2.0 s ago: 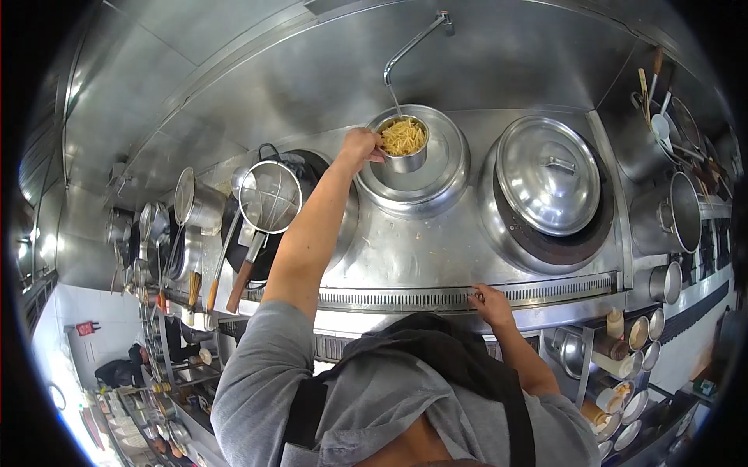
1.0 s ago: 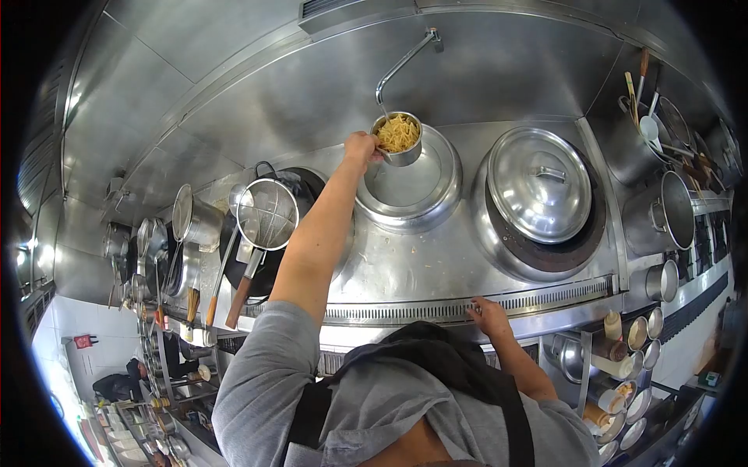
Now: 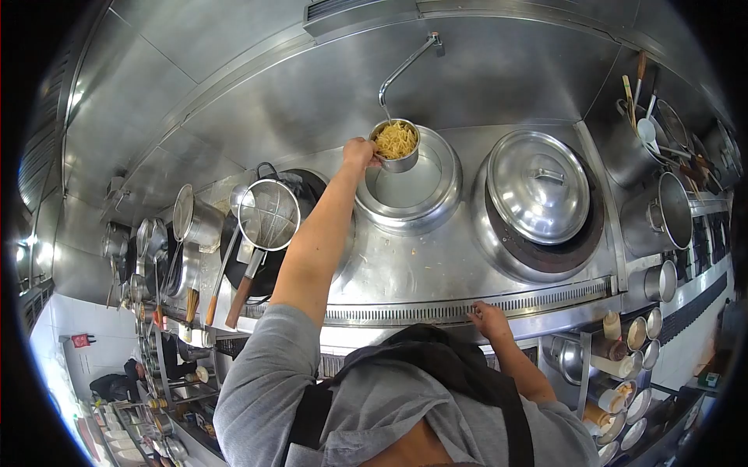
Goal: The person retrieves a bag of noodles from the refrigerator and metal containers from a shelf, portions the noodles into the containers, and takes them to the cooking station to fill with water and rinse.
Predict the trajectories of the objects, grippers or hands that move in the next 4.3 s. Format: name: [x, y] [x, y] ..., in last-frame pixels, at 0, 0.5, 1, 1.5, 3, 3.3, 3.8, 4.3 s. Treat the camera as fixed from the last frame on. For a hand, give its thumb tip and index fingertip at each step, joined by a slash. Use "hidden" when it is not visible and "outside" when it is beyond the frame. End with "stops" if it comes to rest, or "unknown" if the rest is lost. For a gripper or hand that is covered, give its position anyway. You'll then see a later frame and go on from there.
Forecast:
steel cup heaped with yellow noodles: [396, 146] [404, 134] [386, 135] [389, 156] [400, 148] [400, 150] [445, 228] [463, 272]
left hand: [376, 143]/[375, 144] [384, 132]/[385, 132] [367, 134]/[366, 135] [369, 152]/[369, 153] [380, 143]/[380, 143] [380, 146]/[380, 146] [425, 224]/[421, 223] [434, 233]/[434, 233]
right hand: [470, 312]/[475, 303] [471, 311]/[476, 304] [470, 308]/[475, 300] [470, 310]/[476, 303] [474, 326]/[480, 317] [474, 329]/[480, 321] [471, 340]/[479, 332] [439, 392]/[447, 389]

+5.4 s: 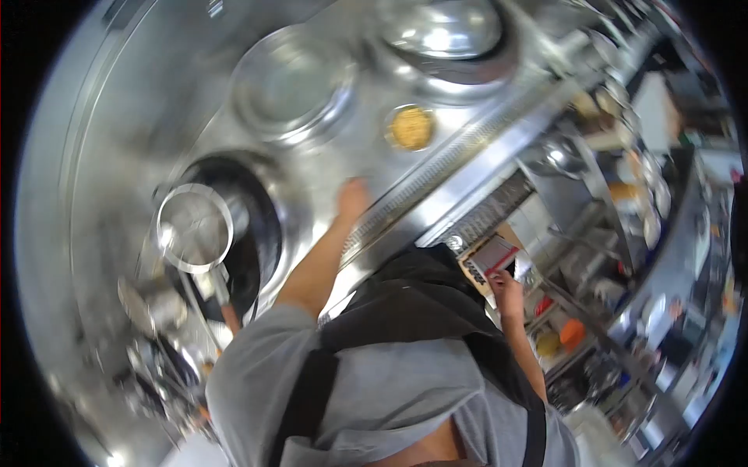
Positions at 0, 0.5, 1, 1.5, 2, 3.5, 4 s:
steel cup partly filled with soaked noodles: hidden hidden hidden hidden [593, 466] outside outside
left hand: [361, 190]/[361, 187] [373, 156]/[373, 152] [454, 219]/[459, 214] [429, 305]/[432, 303] [501, 299]/[500, 297] [502, 352]/[501, 350] [502, 353]/[504, 350]
right hand: [489, 278]/[495, 271] [483, 316]/[490, 312] [474, 368]/[474, 369] [467, 421]/[465, 422] [483, 411]/[481, 410] outside outside

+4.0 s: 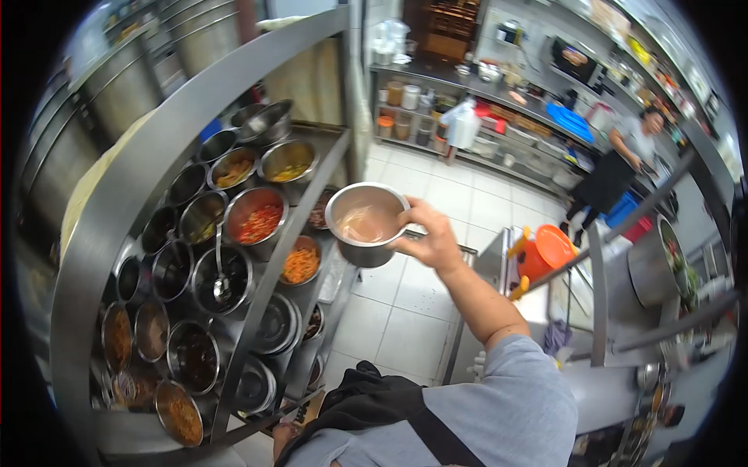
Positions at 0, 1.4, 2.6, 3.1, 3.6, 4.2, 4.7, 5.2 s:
steel cup partly filled with soaked noodles: [367, 224] outside hidden hidden hidden hidden hidden outside
left hand: [298, 428]/[296, 425] outside outside outside unknown
right hand: [389, 243]/[402, 220] outside unknown

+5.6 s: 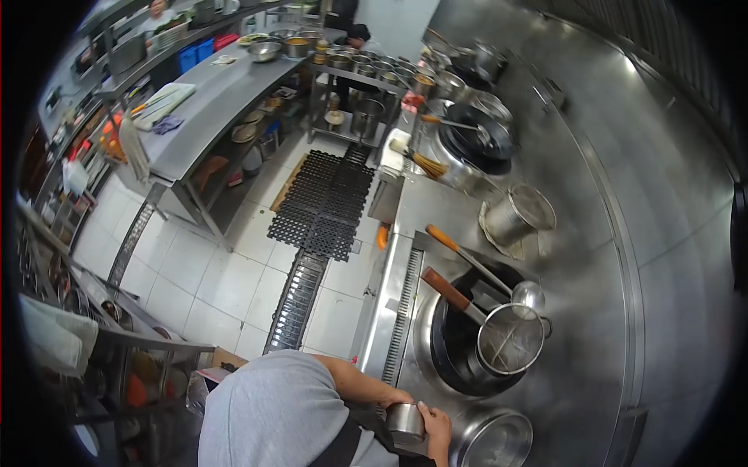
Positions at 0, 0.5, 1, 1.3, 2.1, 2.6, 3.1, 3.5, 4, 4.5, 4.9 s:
steel cup partly filled with soaked noodles: [406, 423] [408, 417] [457, 438] outside outside outside outside outside outside outside [427, 466]
left hand: [416, 409]/[415, 413] [416, 400]/[416, 405] [471, 435]/[476, 432] outside outside outside [483, 423]/[486, 422] [434, 409]/[437, 407] [431, 417]/[434, 415] [433, 414]/[434, 412] [442, 432]/[439, 432]
right hand: [421, 402]/[430, 415] [421, 393]/[428, 406] [458, 446]/[469, 453] outside outside outside outside outside outside outside outside

